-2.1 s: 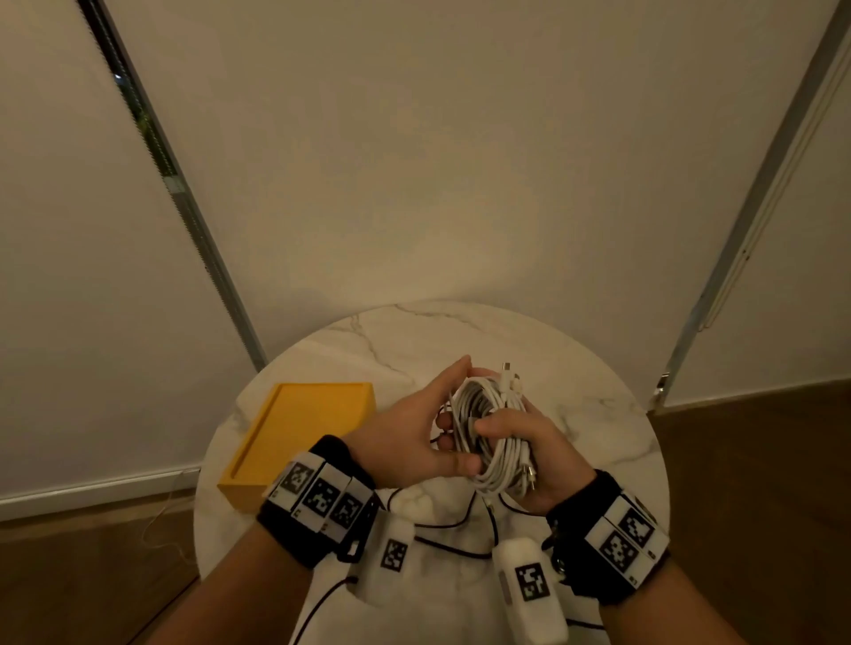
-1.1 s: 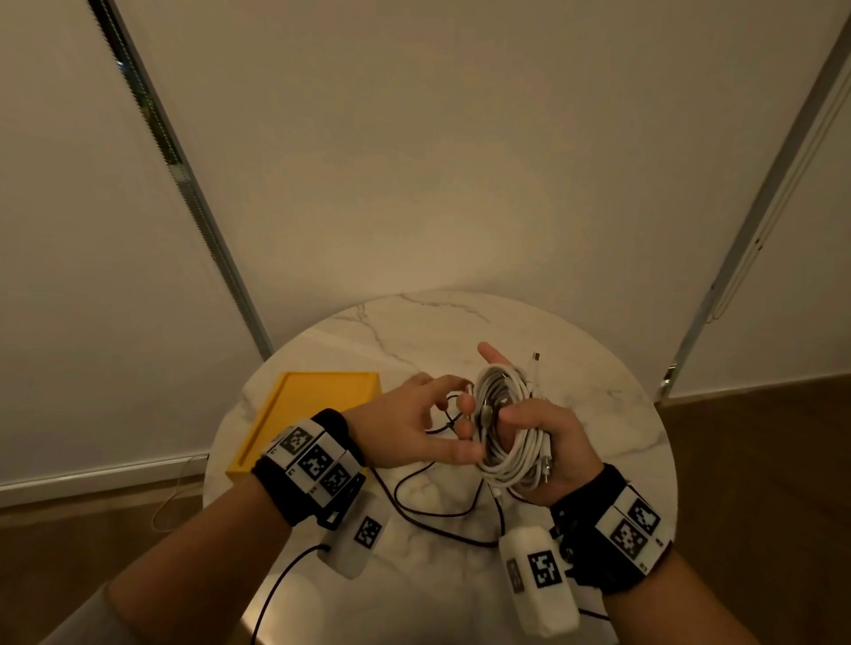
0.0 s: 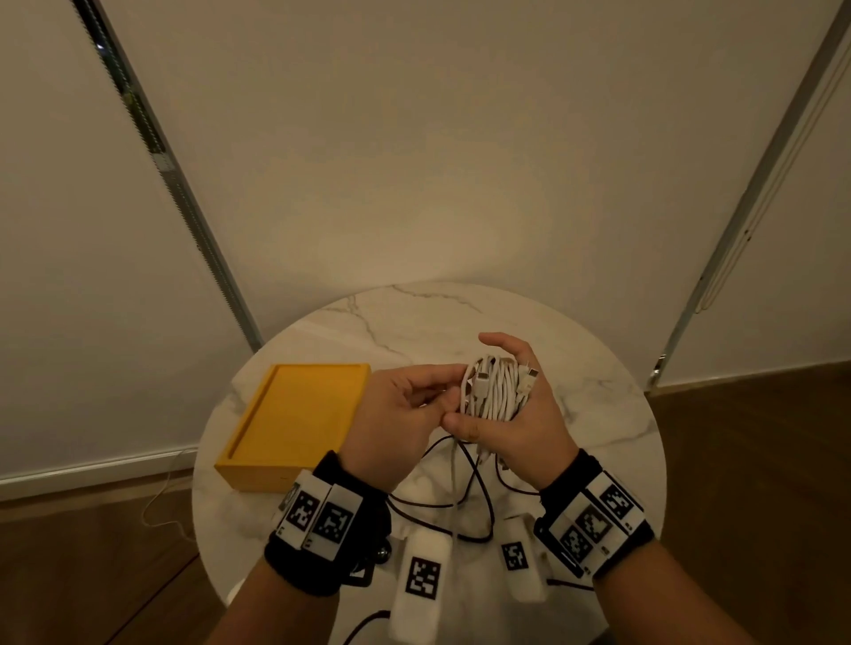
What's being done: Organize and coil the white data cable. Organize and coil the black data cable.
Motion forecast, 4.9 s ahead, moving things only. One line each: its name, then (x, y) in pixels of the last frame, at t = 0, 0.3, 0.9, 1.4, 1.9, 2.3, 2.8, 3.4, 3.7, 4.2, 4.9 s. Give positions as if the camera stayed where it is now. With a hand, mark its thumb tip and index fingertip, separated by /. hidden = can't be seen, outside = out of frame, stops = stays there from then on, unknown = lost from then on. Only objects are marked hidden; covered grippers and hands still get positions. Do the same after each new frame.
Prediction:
bundle of white data cables: (497, 394) (500, 396) (526, 379) (498, 405) (496, 408) (497, 417) (487, 431) (488, 436) (482, 427) (492, 431) (578, 415)
left hand: (453, 390)/(472, 366) (459, 398)/(474, 373) (448, 400)/(468, 419) (470, 427)/(458, 405) (466, 433)/(460, 386) (476, 441)/(451, 383) (454, 393)/(449, 374) (445, 386)/(456, 367) (435, 380)/(448, 345) (457, 394)/(473, 374) (466, 472)/(454, 478)
right hand: (444, 421)/(479, 340) (448, 423)/(473, 347) (484, 402)/(511, 340) (468, 414)/(472, 362) (468, 410)/(471, 359) (473, 431)/(457, 359) (461, 448)/(438, 384) (460, 428)/(435, 414) (453, 423)/(430, 379) (469, 428)/(450, 373) (564, 391)/(567, 380)

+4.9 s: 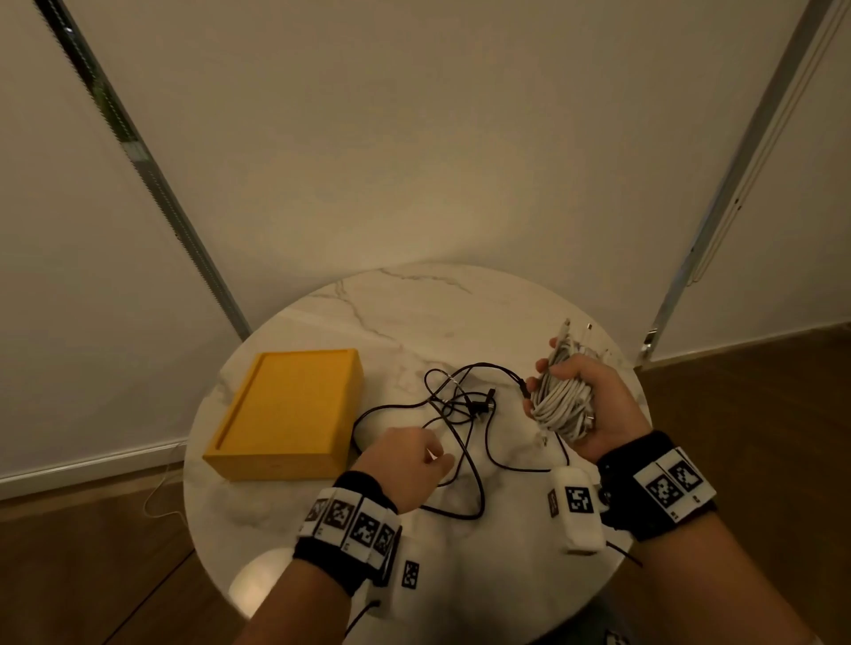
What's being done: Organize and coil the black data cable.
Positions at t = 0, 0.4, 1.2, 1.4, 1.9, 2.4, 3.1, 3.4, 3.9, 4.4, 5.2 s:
bundle of white data cables: (562, 391) (549, 400) (544, 403) (544, 395) (500, 418) (520, 307) (427, 160) (443, 74) (498, 204) (480, 344) (501, 378)
thin black data cable: (457, 406) (475, 404) (469, 347) (489, 296) (487, 245) (449, 247) (401, 283) (427, 303) (385, 252) (390, 261) (362, 245)
left hand: (453, 452)/(442, 458) (463, 382)/(456, 367) (443, 260)/(443, 268) (432, 186)/(443, 191) (391, 118)/(408, 117) (370, 294)/(353, 303) (488, 327)/(474, 316) (474, 336)/(473, 348) (372, 242)/(386, 254) (332, 214)/(349, 226) (226, 168)/(249, 179)
right hand: (549, 368)/(551, 357) (530, 382)/(530, 361) (526, 392)/(507, 373) (528, 385)/(503, 353) (475, 418)/(462, 397) (495, 304)/(463, 266) (397, 149)/(358, 131) (411, 58)/(379, 35) (467, 205)/(465, 127) (454, 356)/(432, 318) (473, 381)/(476, 357)

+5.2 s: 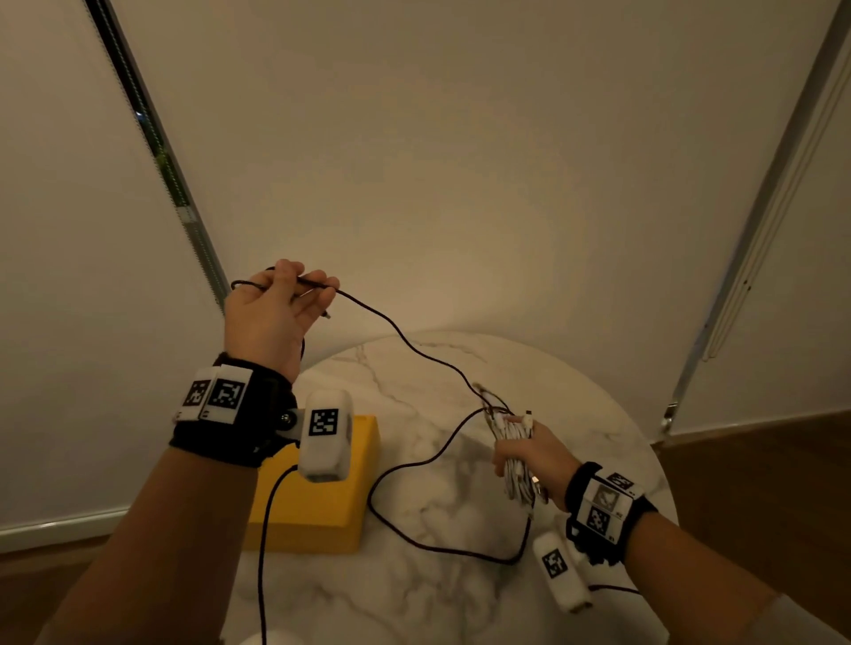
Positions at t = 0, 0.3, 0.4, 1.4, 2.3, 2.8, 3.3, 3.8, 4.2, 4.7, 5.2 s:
bundle of white data cables: (519, 456) (513, 459) (501, 455) (504, 371) (522, 302) (506, 443) (509, 458) (494, 471) (498, 477) (497, 487) (498, 492)
thin black data cable: (392, 326) (403, 333) (414, 344) (437, 428) (459, 400) (430, 367) (449, 398) (438, 416) (428, 441) (448, 433) (453, 436)
left hand: (283, 261)/(302, 270) (292, 274)/(309, 282) (313, 285)/(330, 294) (402, 415)/(402, 445) (465, 401)/(467, 408) (388, 325)/(400, 335) (399, 355)/(413, 365) (422, 412)/(440, 420) (425, 465)/(436, 452) (470, 471)/(488, 455) (480, 478)/(497, 453)
right hand: (491, 458)/(493, 431) (490, 464)/(490, 439) (476, 463)/(478, 427) (489, 357)/(463, 336) (514, 278)/(490, 254) (481, 452)/(470, 409) (488, 453)/(482, 413) (481, 465)/(458, 437) (483, 472)/(475, 432) (472, 462)/(465, 437) (471, 463)/(466, 447)

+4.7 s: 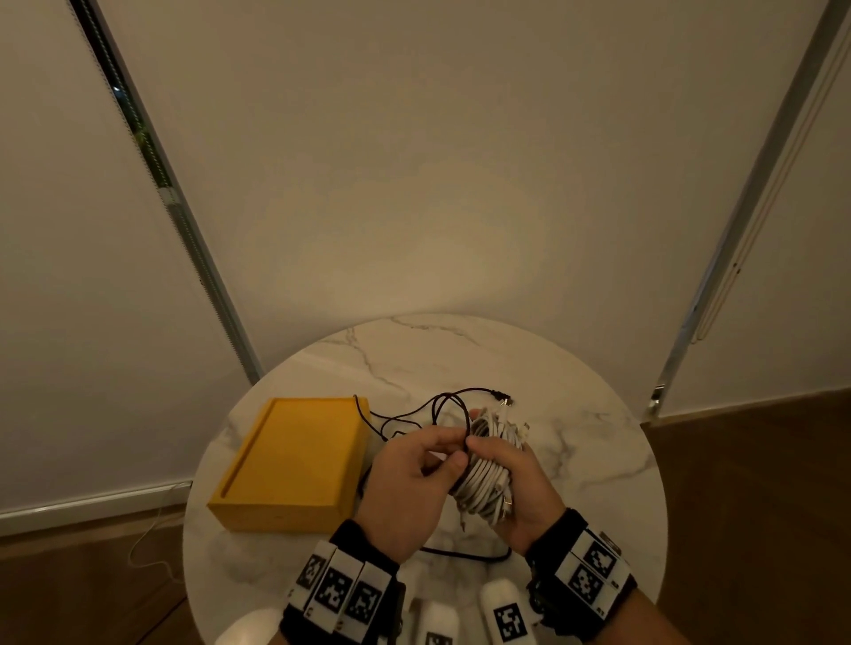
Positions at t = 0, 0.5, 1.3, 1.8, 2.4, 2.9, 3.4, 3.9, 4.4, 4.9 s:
bundle of white data cables: (488, 465) (490, 471) (487, 475) (487, 475) (487, 476) (490, 481) (489, 486) (521, 445) (526, 438) (512, 468)
thin black data cable: (439, 412) (445, 415) (451, 425) (454, 433) (458, 450) (459, 458) (458, 465) (466, 442) (466, 454) (484, 466)
left hand: (462, 450)/(479, 434) (471, 457)/(489, 432) (439, 434)/(453, 414) (448, 436)/(459, 427) (457, 426)/(463, 425) (450, 429)/(463, 430) (448, 427)/(473, 411) (473, 460)/(486, 497) (483, 498)/(484, 491) (480, 459)/(473, 453)
right hand: (463, 441)/(457, 417) (463, 442)/(457, 426) (474, 474)/(444, 440) (464, 480)/(451, 424) (449, 479)/(435, 437) (462, 491)/(434, 435) (451, 478)/(443, 459) (505, 435)/(491, 415) (489, 441)/(512, 392) (482, 482)/(469, 426)

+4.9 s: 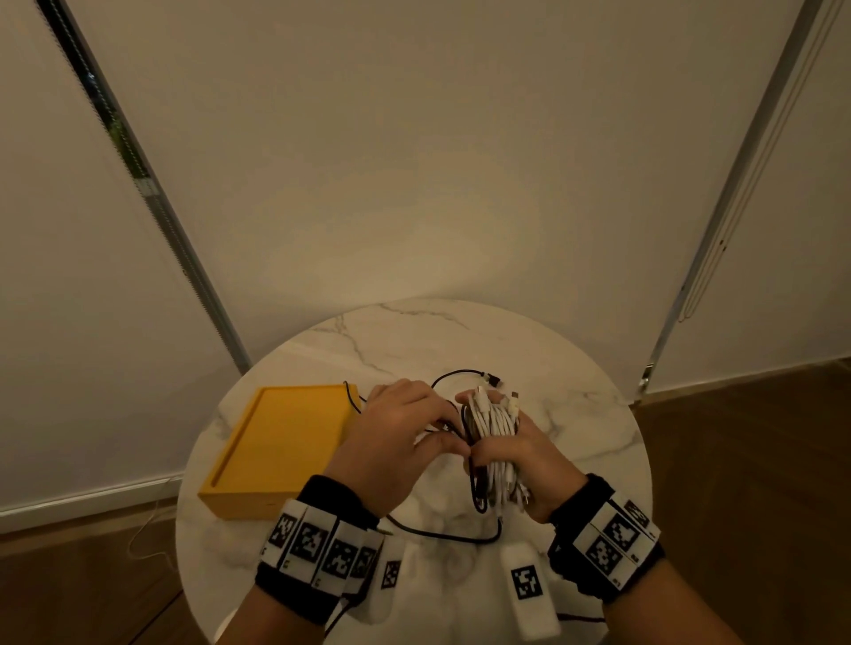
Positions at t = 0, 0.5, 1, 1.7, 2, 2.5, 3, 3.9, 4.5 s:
bundle of white data cables: (497, 447) (476, 463) (477, 458) (482, 458) (483, 453) (491, 447) (480, 445) (515, 424) (546, 404)
thin black data cable: (469, 446) (449, 446) (450, 448) (452, 449) (454, 446) (459, 441) (450, 442) (484, 421) (490, 436)
left hand: (465, 438)/(458, 433) (444, 429)/(443, 413) (432, 405)/(445, 394) (433, 400)/(455, 389) (441, 397)/(453, 385) (421, 393)/(442, 382) (437, 393)/(457, 380) (456, 426)/(464, 449) (459, 456)/(454, 459)
right hand: (468, 461)/(455, 407) (437, 469)/(425, 424) (446, 471)/(428, 424) (450, 468)/(431, 430) (451, 463)/(430, 418) (455, 456)/(443, 396) (437, 459)/(441, 411) (494, 427)/(478, 369) (510, 407)/(533, 362)

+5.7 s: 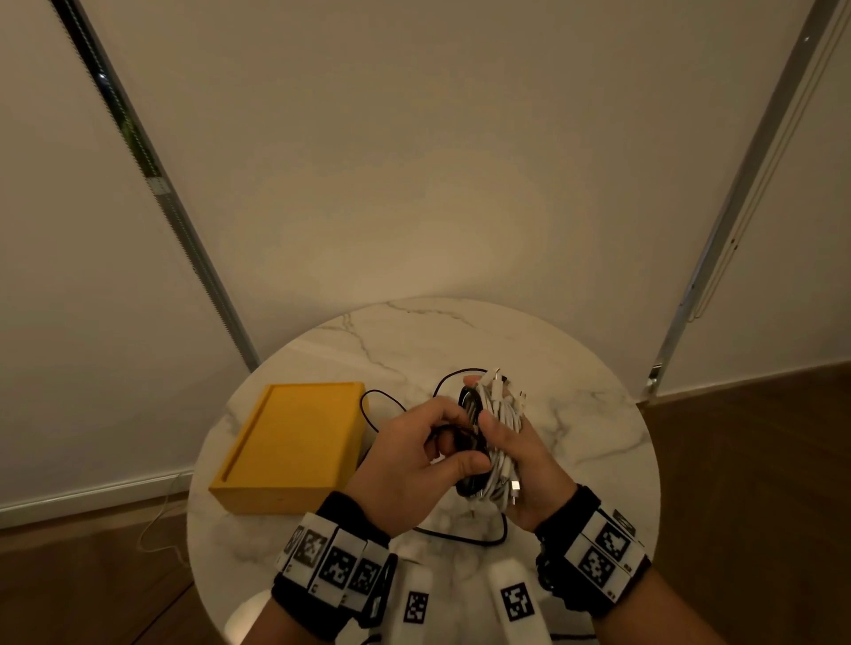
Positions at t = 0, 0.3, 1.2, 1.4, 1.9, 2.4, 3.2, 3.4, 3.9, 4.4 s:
bundle of white data cables: (500, 436) (496, 450) (486, 458) (490, 457) (484, 468) (475, 474) (486, 456) (494, 451) (535, 417) (547, 411)
thin black data cable: (469, 439) (466, 450) (456, 459) (460, 457) (453, 468) (444, 475) (454, 460) (462, 454) (507, 410) (519, 404)
left hand: (490, 455)/(474, 434) (468, 468)/(454, 454) (451, 428)/(437, 424) (441, 421)/(440, 423) (422, 419)/(448, 403) (434, 418)/(417, 402) (441, 416)/(441, 419) (447, 410)/(443, 421) (473, 436)/(485, 447) (464, 455)/(466, 457)
right hand: (480, 423)/(456, 384) (454, 466)/(448, 392) (449, 476)/(435, 399) (456, 472)/(439, 396) (447, 482)/(427, 429) (437, 494)/(420, 426) (448, 472)/(436, 403) (459, 467)/(444, 400) (498, 411)/(503, 379) (513, 408)/(524, 367)

